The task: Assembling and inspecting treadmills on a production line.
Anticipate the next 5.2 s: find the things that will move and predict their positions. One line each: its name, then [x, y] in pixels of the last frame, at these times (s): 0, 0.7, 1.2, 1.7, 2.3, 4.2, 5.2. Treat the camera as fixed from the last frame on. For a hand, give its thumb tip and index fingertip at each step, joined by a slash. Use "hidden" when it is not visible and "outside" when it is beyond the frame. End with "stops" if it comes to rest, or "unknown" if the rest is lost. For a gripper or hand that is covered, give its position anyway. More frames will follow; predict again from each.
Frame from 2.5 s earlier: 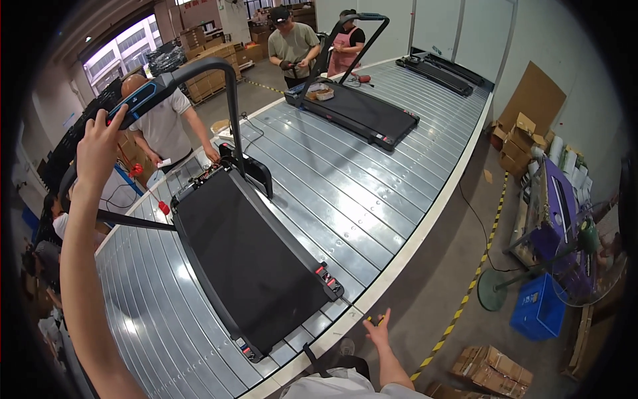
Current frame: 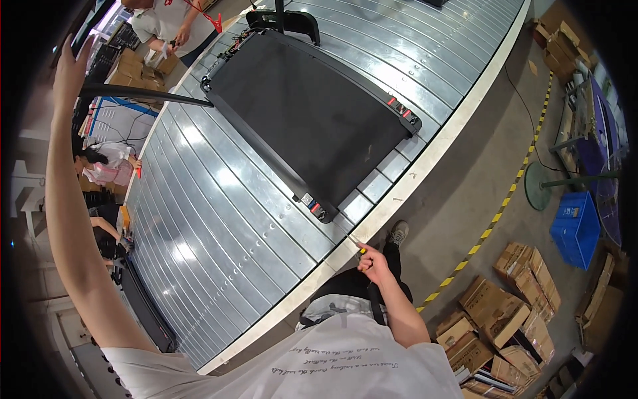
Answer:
yellow and black T-handle hex wrench: [361, 249] [359, 261] [357, 266] [359, 254] [363, 261] [381, 252] [441, 149]
right hand: [363, 257]/[356, 245] [366, 266]/[367, 255] [364, 264]/[361, 258] [371, 256]/[361, 260] [369, 262]/[371, 255] [388, 249]/[379, 244] [449, 169]/[447, 150]

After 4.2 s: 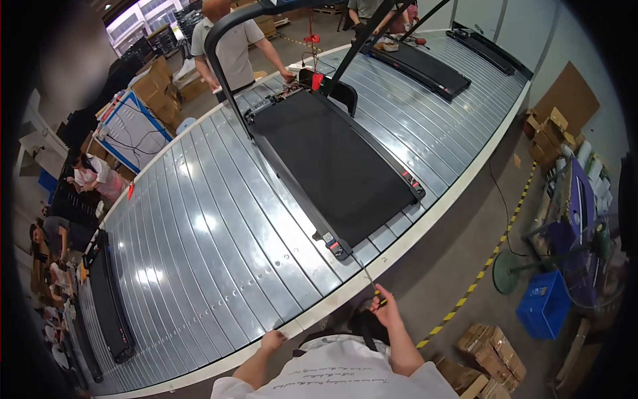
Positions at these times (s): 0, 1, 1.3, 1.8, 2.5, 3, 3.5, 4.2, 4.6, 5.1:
yellow and black T-handle hex wrench: [377, 292] [433, 219] [436, 227] [437, 229] [437, 238] [439, 238] [437, 237] [442, 231] [449, 228] [439, 240]
left hand: [287, 337]/[283, 337] [375, 285]/[371, 283] [332, 331]/[328, 331] [339, 319]/[337, 319] [359, 322]/[354, 322] [350, 347]/[346, 346] [352, 318]/[348, 317] [348, 329]/[344, 329] [353, 321]/[349, 320] [350, 338]/[345, 337]
right hand: [383, 290]/[376, 286] [437, 234]/[437, 220] [438, 231]/[435, 225] [440, 229]/[435, 228] [446, 237]/[442, 238] [444, 248]/[436, 243] [443, 235]/[439, 235] [446, 231]/[441, 227] [458, 224]/[454, 225] [443, 235]/[441, 235]

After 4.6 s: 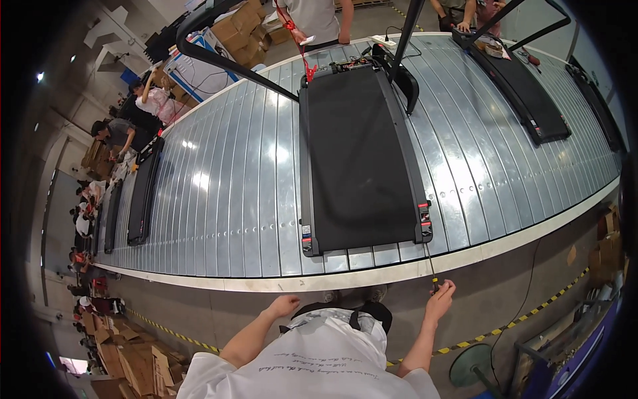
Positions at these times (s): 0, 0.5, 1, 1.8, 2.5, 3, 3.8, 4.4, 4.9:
yellow and black T-handle hex wrench: [436, 280] [426, 283] [433, 276] [336, 283] [341, 310] [348, 296] [349, 286] [342, 281] [341, 284]
left hand: [299, 303]/[299, 300] [291, 314]/[291, 312] [274, 329]/[275, 328] [335, 308]/[341, 293] [336, 318]/[336, 313] [349, 301]/[346, 293] [362, 302]/[345, 285] [357, 296]/[345, 286] [350, 302]/[342, 290]
right hand: [446, 283]/[444, 280] [431, 281]/[433, 279] [433, 286]/[434, 279] [349, 290]/[342, 287] [336, 281]/[338, 285] [341, 268]/[340, 268] [346, 266]/[345, 265] [339, 265]/[337, 264] [337, 268]/[337, 265]

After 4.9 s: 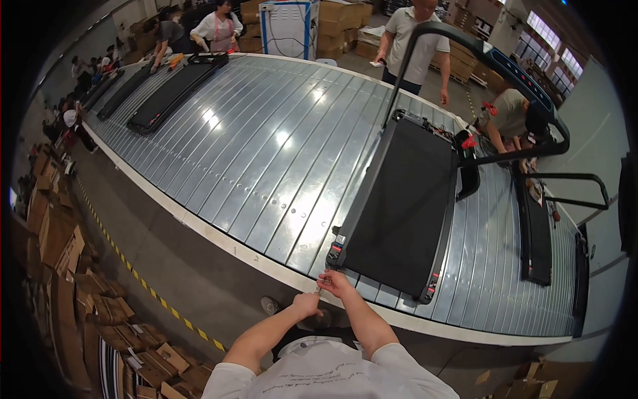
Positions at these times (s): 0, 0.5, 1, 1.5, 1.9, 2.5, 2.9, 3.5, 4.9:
yellow and black T-handle hex wrench: [318, 291] [307, 290] [302, 292] [279, 309] [264, 319] [246, 330] [233, 326] [218, 320] [172, 169]
red safety key with cord and clip: [488, 110] [488, 110] [488, 110] [488, 110] [415, 85] [241, 239] [189, 222] [176, 194] [178, 200]
left hand: [320, 312]/[315, 297] [307, 284]/[315, 290] [306, 301]/[307, 302] [238, 340]/[240, 344] [248, 333]/[252, 337] [259, 335]/[261, 336] [245, 341]/[248, 343] [220, 320]/[227, 322] [168, 170]/[174, 166]
right hand: [322, 274]/[322, 272] [312, 266]/[312, 262] [308, 268]/[304, 258] [486, 88]/[492, 82] [415, 83]/[412, 86] [240, 218]/[237, 220] [186, 214]/[184, 217] [179, 185]/[180, 188] [180, 196]/[181, 194]

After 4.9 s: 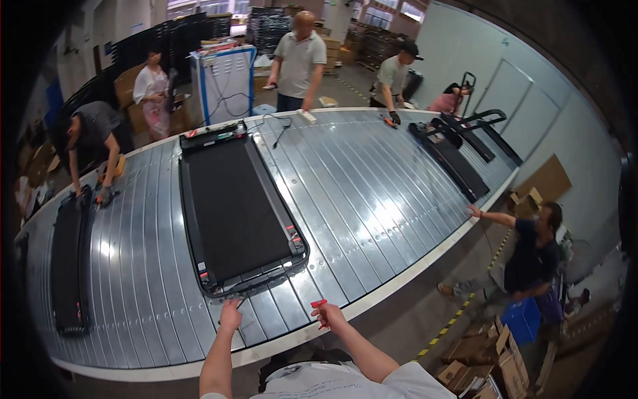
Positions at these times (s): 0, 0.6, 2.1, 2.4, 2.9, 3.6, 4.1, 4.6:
yellow and black T-handle hex wrench: [237, 306] [241, 296] [247, 281] [248, 297] [248, 307] hidden hidden hidden
red safety key with cord and clip: [320, 311] [318, 340] [318, 339] [314, 340] [303, 325] [225, 213] [217, 230] [191, 99]
black folding treadmill handlebar with blue-trimmed console: [259, 285] [269, 284] [274, 275] [278, 290] [280, 302] [248, 155] [253, 158] [247, 163]
left hand: [235, 311]/[236, 302] [238, 300]/[238, 295] [240, 293]/[241, 291] [242, 310]/[243, 307] [240, 322]/[242, 318] [182, 191]/[186, 152] [181, 194]/[186, 154] [180, 202]/[186, 161]
right hand: [320, 306]/[312, 305] [324, 336]/[317, 339] [324, 333]/[317, 333] [311, 327]/[304, 326] [303, 307]/[299, 303] [249, 176]/[239, 171] [255, 159]/[238, 164] [274, 180]/[274, 171]

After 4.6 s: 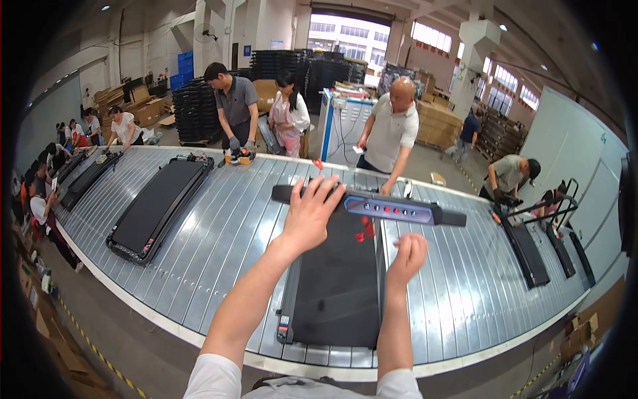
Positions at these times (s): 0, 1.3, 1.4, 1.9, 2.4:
black folding treadmill handlebar with blue-trimmed console: [387, 209] [381, 117] [390, 116] stops
left hand: [321, 214]/[343, 186] [273, 348]/[276, 347] [275, 346]/[279, 344] [276, 350]/[277, 347] [278, 359]/[278, 357]
right hand: [400, 231]/[401, 225] [393, 112]/[406, 113] [398, 115]/[412, 115] [405, 112]/[417, 112] [420, 113]/[419, 109]

